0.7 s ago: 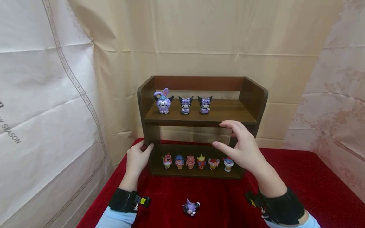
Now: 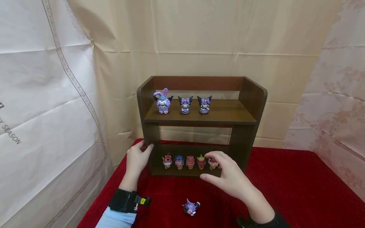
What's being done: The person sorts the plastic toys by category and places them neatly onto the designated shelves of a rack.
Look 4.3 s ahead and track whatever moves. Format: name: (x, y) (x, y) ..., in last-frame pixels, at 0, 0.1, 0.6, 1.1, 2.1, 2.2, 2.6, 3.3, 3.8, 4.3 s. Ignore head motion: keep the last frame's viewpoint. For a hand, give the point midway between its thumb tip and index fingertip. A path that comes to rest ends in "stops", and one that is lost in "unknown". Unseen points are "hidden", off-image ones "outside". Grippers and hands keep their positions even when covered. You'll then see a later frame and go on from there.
purple and black Kuromi figurine: (191, 208) (191, 208) (191, 208) (191, 208) (190, 207) (190, 208) (190, 208) (193, 193) (201, 180) (209, 168)
right hand: (203, 166) (201, 169) (192, 188) (190, 203) (191, 212) (191, 212) (191, 210) (192, 196) (201, 183) (209, 171)

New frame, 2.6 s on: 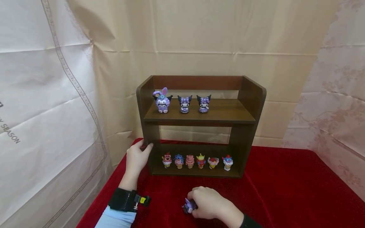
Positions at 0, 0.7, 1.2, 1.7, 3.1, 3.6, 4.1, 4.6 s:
purple and black Kuromi figurine: (189, 206) (192, 192) (201, 178) (209, 167) (231, 114) (230, 112) (231, 110) (230, 109)
right hand: (191, 209) (192, 195) (201, 182) (209, 170) (231, 117) (231, 115) (231, 110) (230, 109)

